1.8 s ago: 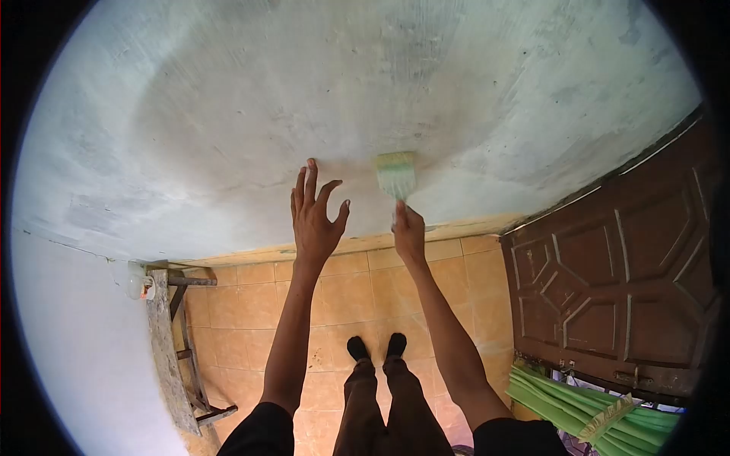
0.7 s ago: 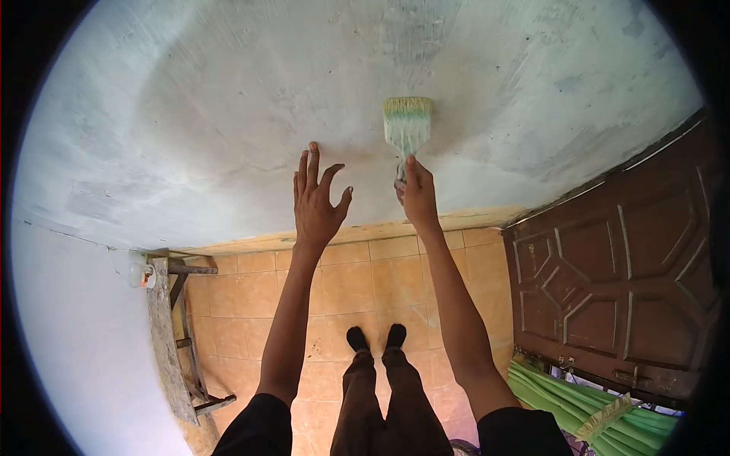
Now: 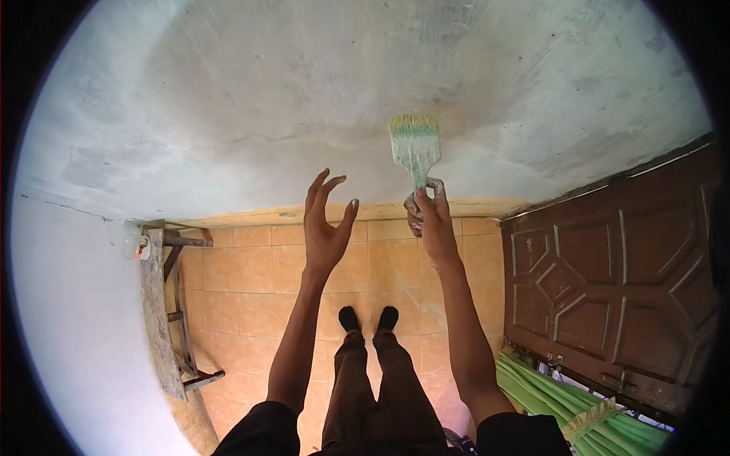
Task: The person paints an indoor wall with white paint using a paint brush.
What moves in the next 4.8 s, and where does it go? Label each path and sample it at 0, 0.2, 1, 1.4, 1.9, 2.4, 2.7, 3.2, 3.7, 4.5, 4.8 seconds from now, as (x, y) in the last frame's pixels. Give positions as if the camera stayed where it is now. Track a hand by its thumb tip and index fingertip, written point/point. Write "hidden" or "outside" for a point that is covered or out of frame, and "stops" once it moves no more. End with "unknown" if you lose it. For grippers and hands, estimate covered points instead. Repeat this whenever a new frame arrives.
wide paint brush with green handle: (415, 148) (407, 152) (303, 212) (195, 262) (113, 284) (77, 245) (65, 248) (67, 266) (89, 251) (119, 247) (123, 247)
left hand: (354, 201)/(344, 178) (350, 224)/(339, 201) (279, 283)/(268, 265) (193, 327)/(184, 309) (120, 333)/(115, 319) (82, 293)/(80, 283) (70, 290)/(69, 283) (70, 286)/(70, 281) (96, 278)/(98, 276) (114, 258)/(115, 260) (119, 259)/(118, 259)
right hand: (419, 187)/(416, 187) (411, 196)/(409, 193) (315, 252)/(318, 251) (204, 296)/(210, 298) (122, 316)/(131, 322) (82, 269)/(89, 273) (68, 265)/(75, 269) (68, 274)/(72, 280) (90, 253)/(96, 256) (118, 244)/(120, 237) (122, 244)/(124, 241)

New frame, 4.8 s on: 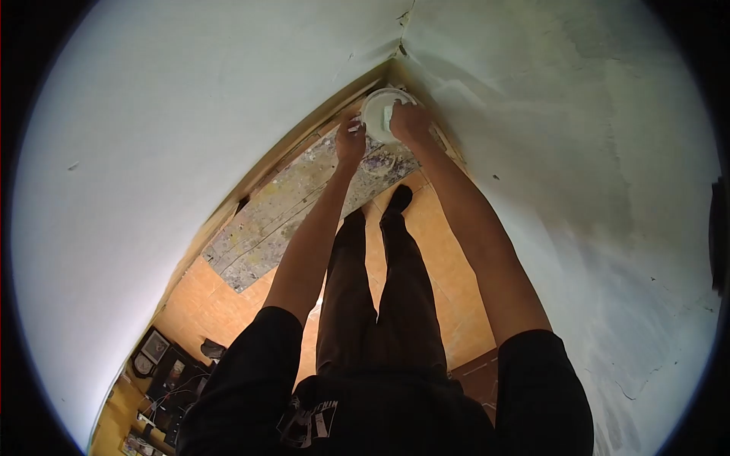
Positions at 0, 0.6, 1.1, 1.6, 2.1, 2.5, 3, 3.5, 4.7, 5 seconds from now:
right hand: (397, 114)/(400, 108) (390, 110)/(391, 108) (384, 112)/(387, 112) (385, 111)/(387, 111) (391, 101)/(394, 101) (391, 109)/(392, 110) (389, 107)/(390, 108) (391, 108)/(393, 109) (390, 105)/(394, 106) (392, 112)/(395, 106)

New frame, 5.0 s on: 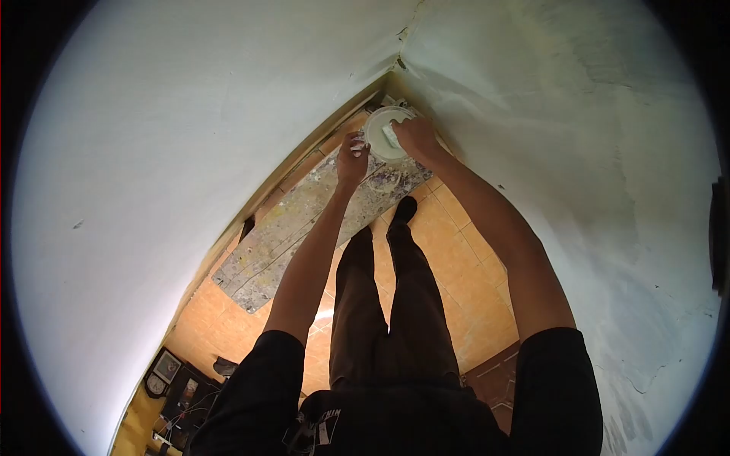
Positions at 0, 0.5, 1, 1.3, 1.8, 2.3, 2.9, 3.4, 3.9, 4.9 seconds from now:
wide paint brush with green handle: (391, 135) (408, 150) (408, 151) (407, 147) (407, 147) (408, 149) (405, 147) (403, 144) (393, 128) (387, 126)
right hand: (396, 131)/(398, 125) (415, 164)/(429, 170) (418, 170)/(426, 170) (419, 171)/(423, 167) (418, 172)/(416, 172) (415, 173)/(415, 182) (417, 176)/(418, 184) (417, 167)/(423, 179) (402, 132)/(410, 135) (393, 129)/(395, 130)

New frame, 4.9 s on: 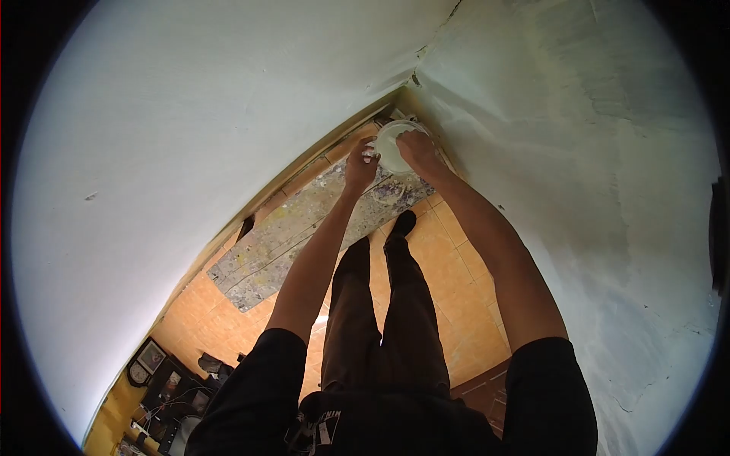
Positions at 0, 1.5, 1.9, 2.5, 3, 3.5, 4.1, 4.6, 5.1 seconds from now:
right hand: (404, 143)/(405, 144) (413, 143)/(414, 144) (416, 145)/(416, 146) (409, 141)/(410, 142) (406, 147)/(408, 148) (410, 151)/(412, 151) (418, 151)/(419, 153) (417, 154)/(419, 156) (410, 145)/(410, 141)

